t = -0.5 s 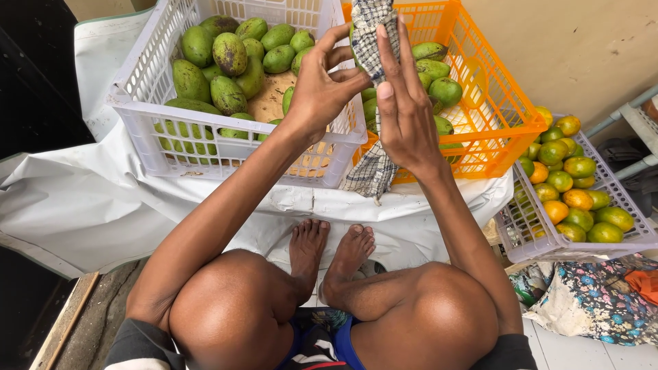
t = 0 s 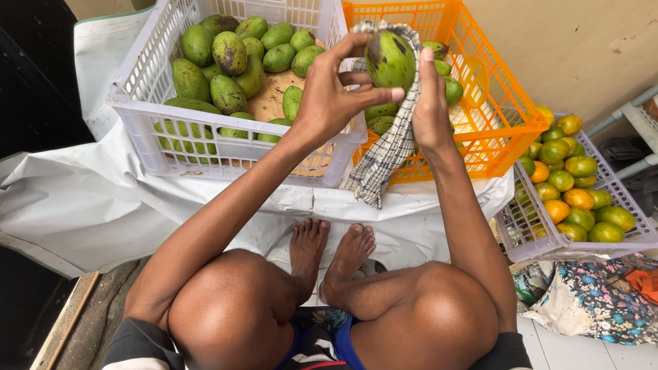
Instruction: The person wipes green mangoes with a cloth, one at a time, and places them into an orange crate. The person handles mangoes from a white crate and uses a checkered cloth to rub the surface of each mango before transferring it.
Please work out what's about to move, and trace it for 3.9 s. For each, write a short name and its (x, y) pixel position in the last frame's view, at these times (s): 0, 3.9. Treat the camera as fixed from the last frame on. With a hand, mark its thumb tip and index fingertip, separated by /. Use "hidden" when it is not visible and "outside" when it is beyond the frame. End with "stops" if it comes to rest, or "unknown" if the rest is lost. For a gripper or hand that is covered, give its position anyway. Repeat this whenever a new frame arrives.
checkered cloth: (396, 139) (479, 90)
green mango with dark blotches: (390, 61) (459, 105)
right hand: (431, 56)/(419, 45) (495, 25)/(500, 37)

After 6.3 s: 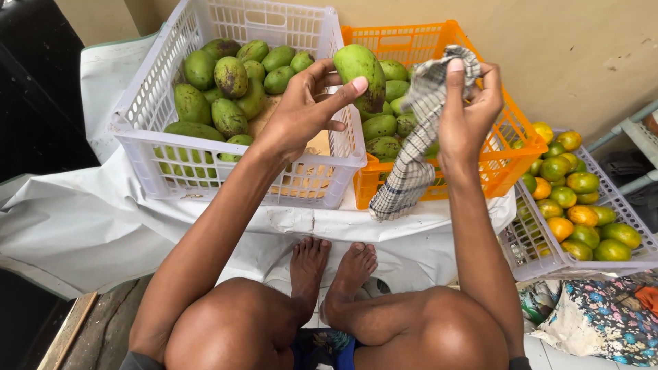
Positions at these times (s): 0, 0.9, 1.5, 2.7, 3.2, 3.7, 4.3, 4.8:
checkered cloth: (422, 128) (402, 144) (392, 164) (370, 135) (375, 168) (380, 164) (373, 154) (397, 141)
green mango with dark speckles: (360, 76) (375, 85) (375, 87) (351, 74) (373, 110) (381, 99) (363, 77) (371, 88)
left hand: (364, 84)/(357, 63) (379, 94)/(364, 65) (382, 103)/(367, 73) (363, 84)/(343, 66) (383, 131)/(376, 89) (379, 119)/(373, 78) (367, 94)/(344, 72) (377, 103)/(362, 66)
right hand: (454, 62)/(459, 76) (414, 80)/(402, 97) (412, 103)/(399, 60) (371, 121)/(389, 58) (415, 103)/(392, 80) (436, 81)/(432, 123) (389, 108)/(394, 66) (446, 81)/(440, 68)

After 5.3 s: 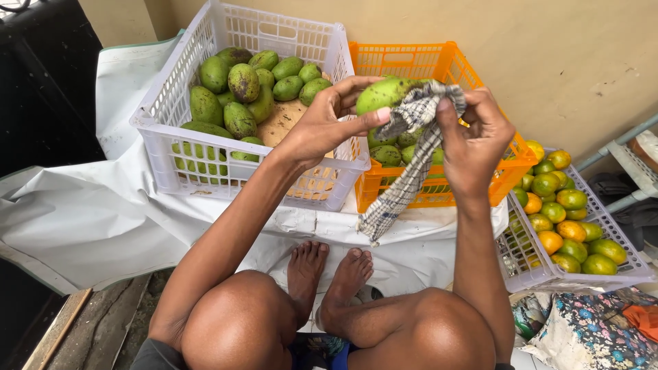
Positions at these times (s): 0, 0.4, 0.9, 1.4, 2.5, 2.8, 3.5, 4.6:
checkered cloth: (416, 154) (408, 149) (391, 129) (391, 129) (386, 125) (387, 134) (386, 123) (384, 182)
green mango with dark speckles: (387, 100) (388, 112) (377, 91) (377, 89) (369, 94) (375, 85) (370, 81) (396, 116)
left hand: (394, 117)/(387, 79) (392, 131)/(385, 96) (386, 108)/(367, 96) (385, 110)/(367, 86) (379, 111)/(372, 69) (385, 108)/(374, 70) (379, 112)/(364, 61) (399, 145)/(389, 93)
right hand: (443, 101)/(450, 100) (442, 107)/(444, 109) (388, 132)/(402, 77) (381, 136)/(401, 82) (366, 140)/(390, 83) (376, 133)/(401, 80) (379, 139)/(391, 80) (422, 91)/(383, 84)

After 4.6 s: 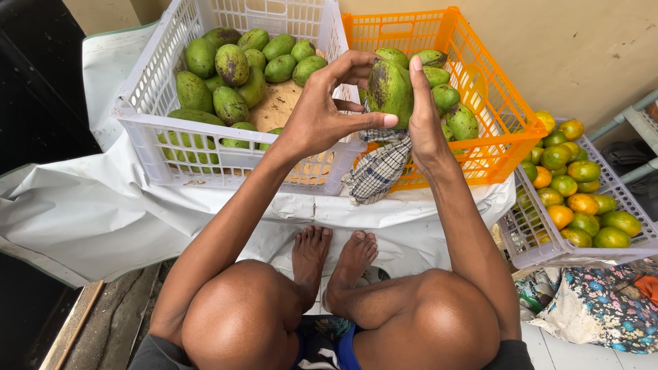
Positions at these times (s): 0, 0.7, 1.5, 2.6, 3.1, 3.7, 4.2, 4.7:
checkered cloth: (380, 164) (380, 163) (373, 98) (374, 156) (381, 129) (388, 120) (387, 99) (389, 113)
green mango with dark speckles: (390, 91) (380, 90) (348, 60) (374, 97) (363, 73) (367, 90) (367, 69) (371, 69)
left hand: (393, 123)/(380, 67) (394, 116)/(371, 74) (361, 86)/(341, 39) (383, 122)/(358, 24) (381, 95)/(358, 58) (377, 91)/(359, 70) (368, 79)/(351, 70) (371, 92)/(370, 49)
right hand: (417, 61)/(375, 57) (401, 65)/(386, 79) (365, 124)/(367, 66) (392, 96)/(383, 68) (392, 97)/(400, 58) (352, 108)/(400, 57) (369, 107)/(390, 67) (358, 110)/(409, 58)

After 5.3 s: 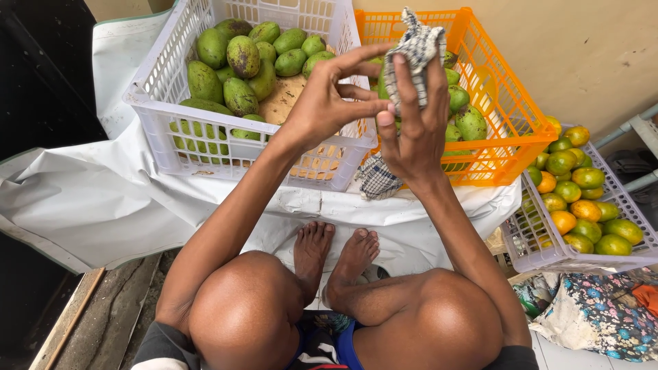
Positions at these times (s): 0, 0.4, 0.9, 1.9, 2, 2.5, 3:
checkered cloth: (404, 98) (390, 163) (390, 162) (399, 107) (402, 112) (397, 103) (395, 165)
green mango with dark speckles: (391, 79) (405, 82) (401, 101) (389, 54) (397, 91) (387, 58) (398, 69)
left hand: (390, 110)/(391, 45) (398, 113)/(398, 52) (397, 125)/(403, 66) (389, 94)/(381, 34) (392, 116)/(399, 57) (387, 96)/(381, 35) (397, 100)/(391, 43)
right hand: (387, 114)/(399, 60) (432, 81)/(414, 80) (422, 88)/(414, 55) (399, 100)/(413, 49) (412, 95)/(415, 46) (393, 106)/(400, 54) (419, 86)/(413, 64)

